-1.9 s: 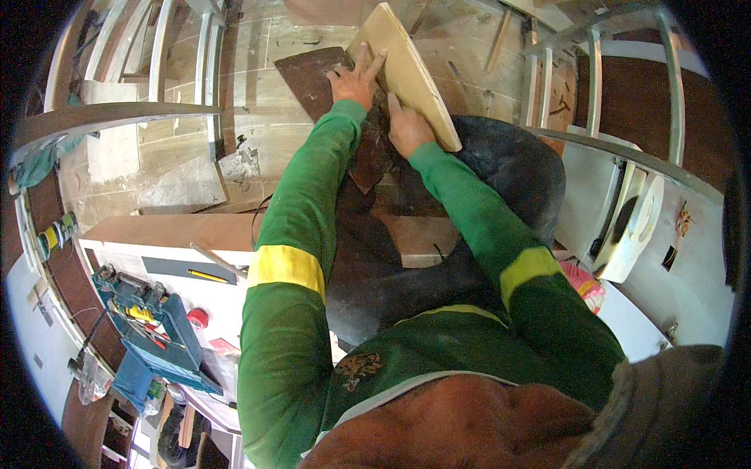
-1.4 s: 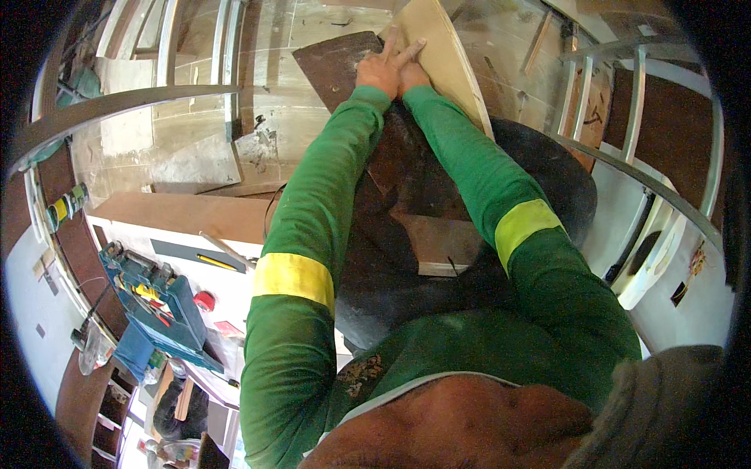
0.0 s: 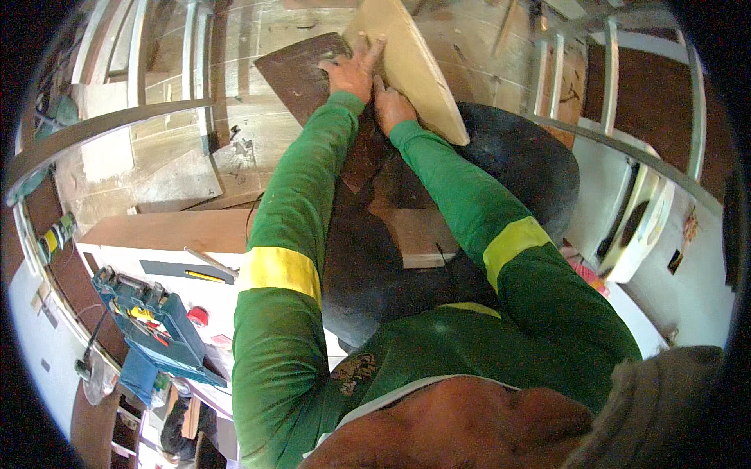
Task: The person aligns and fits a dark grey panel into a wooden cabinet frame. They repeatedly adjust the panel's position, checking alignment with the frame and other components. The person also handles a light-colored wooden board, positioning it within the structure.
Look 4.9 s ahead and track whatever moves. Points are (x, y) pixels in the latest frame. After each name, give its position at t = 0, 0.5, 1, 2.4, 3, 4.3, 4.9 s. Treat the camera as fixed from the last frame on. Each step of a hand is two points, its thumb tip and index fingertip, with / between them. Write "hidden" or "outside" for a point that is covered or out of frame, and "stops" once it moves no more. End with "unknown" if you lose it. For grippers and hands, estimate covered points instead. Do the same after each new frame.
light plywood board: (411, 64) (408, 62) (425, 65) (421, 82) (423, 84) (424, 81) (415, 72)
dark grey-brown laminate panel: (323, 94) (319, 93) (321, 92) (347, 129) (352, 119) (348, 122) (340, 134)
left hand: (367, 72)/(381, 36) (357, 75)/(378, 38) (362, 65)/(392, 39) (348, 64)/(377, 39) (364, 70)/(377, 39) (365, 75)/(384, 43) (354, 95)/(375, 52)
right hand: (379, 97)/(381, 81) (395, 121)/(397, 117) (352, 66)/(356, 49) (398, 131)/(400, 116) (401, 139)/(404, 135) (402, 131)/(406, 134) (370, 109)/(374, 106)

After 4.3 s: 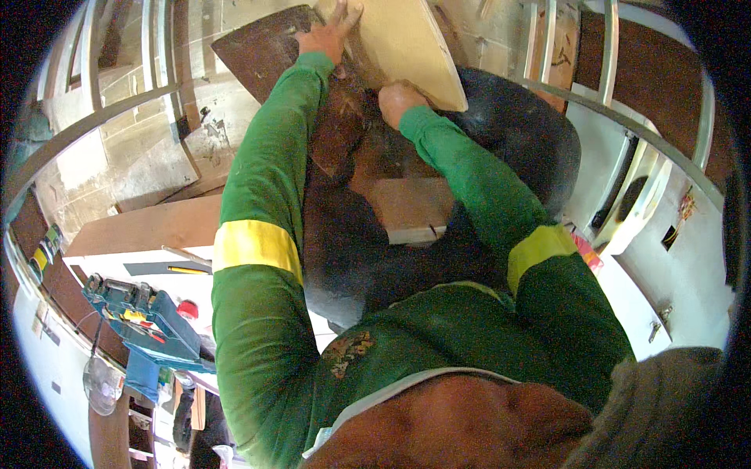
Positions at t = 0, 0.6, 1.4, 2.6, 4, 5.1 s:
light plywood board: (405, 45) (390, 28) (392, 28) (398, 44) (393, 28) (365, 49)
dark grey-brown laminate panel: (323, 91) (315, 105) (317, 103) (307, 107) (310, 109) (294, 115)
left hand: (340, 40)/(361, 7) (329, 62)/(351, 16) (322, 50)/(359, 18) (327, 69)/(349, 18) (328, 62)/(351, 23) (304, 74)/(298, 42)
right hand: (382, 98)/(386, 101) (346, 76)/(351, 73) (344, 53)/(347, 52) (361, 95)/(366, 99) (342, 65)/(347, 67) (305, 49)/(309, 43)

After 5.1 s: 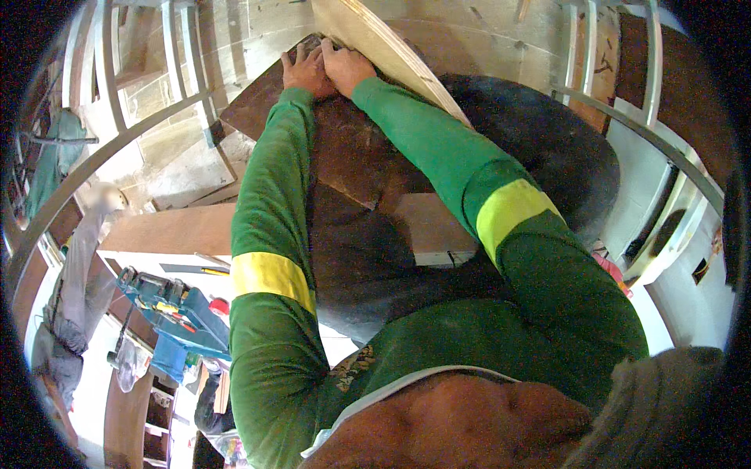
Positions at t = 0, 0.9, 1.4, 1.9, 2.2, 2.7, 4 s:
light plywood board: (387, 49) (387, 49) (387, 49) (387, 66) (405, 79) (405, 87) (415, 83)
dark grey-brown laminate panel: (329, 123) (341, 130) (339, 125) (337, 123) (346, 121) (348, 115) (342, 118)
left hand: (337, 81)/(329, 48) (353, 82)/(329, 44) (335, 48)/(316, 26) (333, 12)/(320, 2) (352, 5)/(329, 3) (350, 1)/outside (341, 4)/(332, 1)
right hand: (335, 56)/(339, 50) (388, 106)/(390, 100) (355, 75)/(359, 70) (333, 55)/(328, 41) (370, 83)/(375, 82) (422, 132)/(425, 127) (389, 94)/(392, 88)

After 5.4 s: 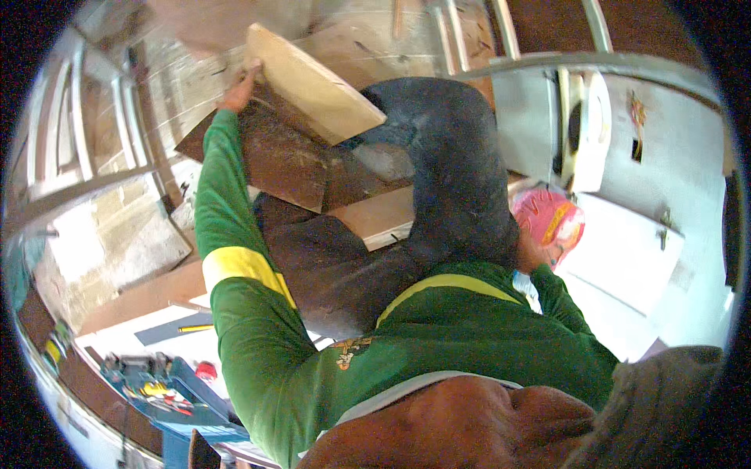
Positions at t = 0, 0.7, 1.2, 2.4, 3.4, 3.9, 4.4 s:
light plywood board: (311, 88) (312, 91) (307, 89) (423, 153) (479, 317) (478, 323) (418, 281)
dark grey-brown laminate panel: (272, 152) (280, 147) (262, 144) (338, 424) (301, 418) (165, 307) (171, 339)
left hand: (255, 72)/(245, 66) (268, 75)/(239, 56) (238, 148)/(216, 158) unknown
right hand: (507, 242)/(506, 226) (317, 104)/(333, 92) (314, 94)/(328, 84) (528, 160)/(503, 135) unknown

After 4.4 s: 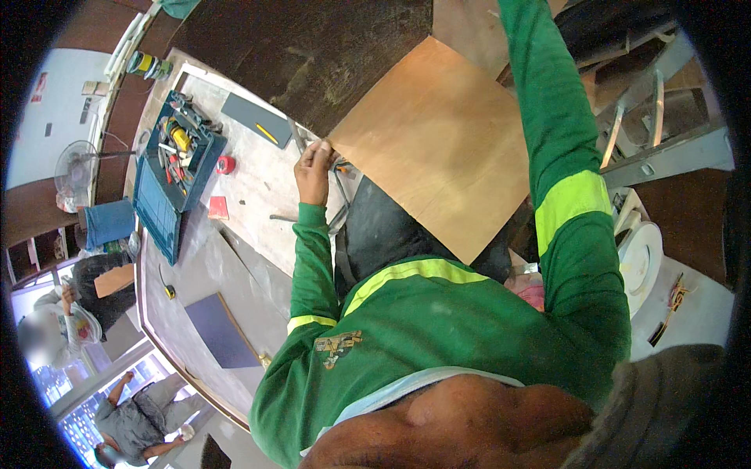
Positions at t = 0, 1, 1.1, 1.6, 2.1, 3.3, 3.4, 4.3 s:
light plywood board: (440, 147) (431, 144) (432, 141) (445, 162) (447, 163) (443, 157) (440, 158) (438, 165)
dark grey-brown laminate panel: (311, 56) (298, 48) (291, 55) (322, 61) (305, 55) (295, 55) (294, 58) (305, 94)
left hand: (321, 146)/(327, 140) (323, 150)/(325, 158) (326, 152)/(328, 160) (332, 147)/(336, 156) (334, 150)/(335, 162) (326, 158)/(331, 159) (325, 161)/(329, 165) (327, 166)/(330, 170)
right hand: outside outside outside (473, 28)/(460, 30) (448, 38)/(452, 25) (450, 28)/(440, 26) (439, 32)/(430, 29) (447, 33)/(443, 26)

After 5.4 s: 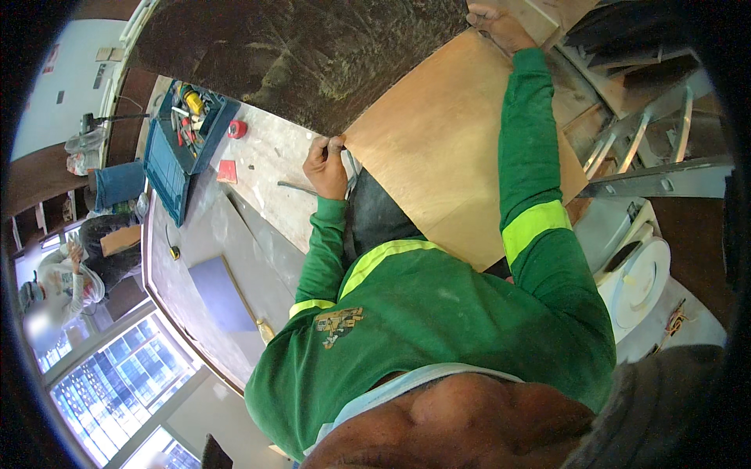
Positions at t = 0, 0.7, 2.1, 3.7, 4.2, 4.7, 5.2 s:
light plywood board: (458, 147) (455, 144) (457, 145) (462, 152) (460, 215) (486, 172) (497, 176)
dark grey-brown laminate panel: (311, 56) (289, 32) (297, 33) (402, 52) (529, 137) (491, 73) (511, 79)
left hand: (337, 138)/(340, 140) (335, 137)/(338, 136) (340, 135)/(342, 137) (346, 140)/(350, 134) (343, 131)/(356, 122) (407, 89)/(409, 85) (441, 72)/(437, 76)
right hand: (468, 18)/(465, 9) (481, 16)/(469, 11) (473, 15)/(472, 8) (492, 20)/(490, 22) (511, 28)/(504, 29) (527, 33)/(523, 38) (542, 36)/(535, 39)

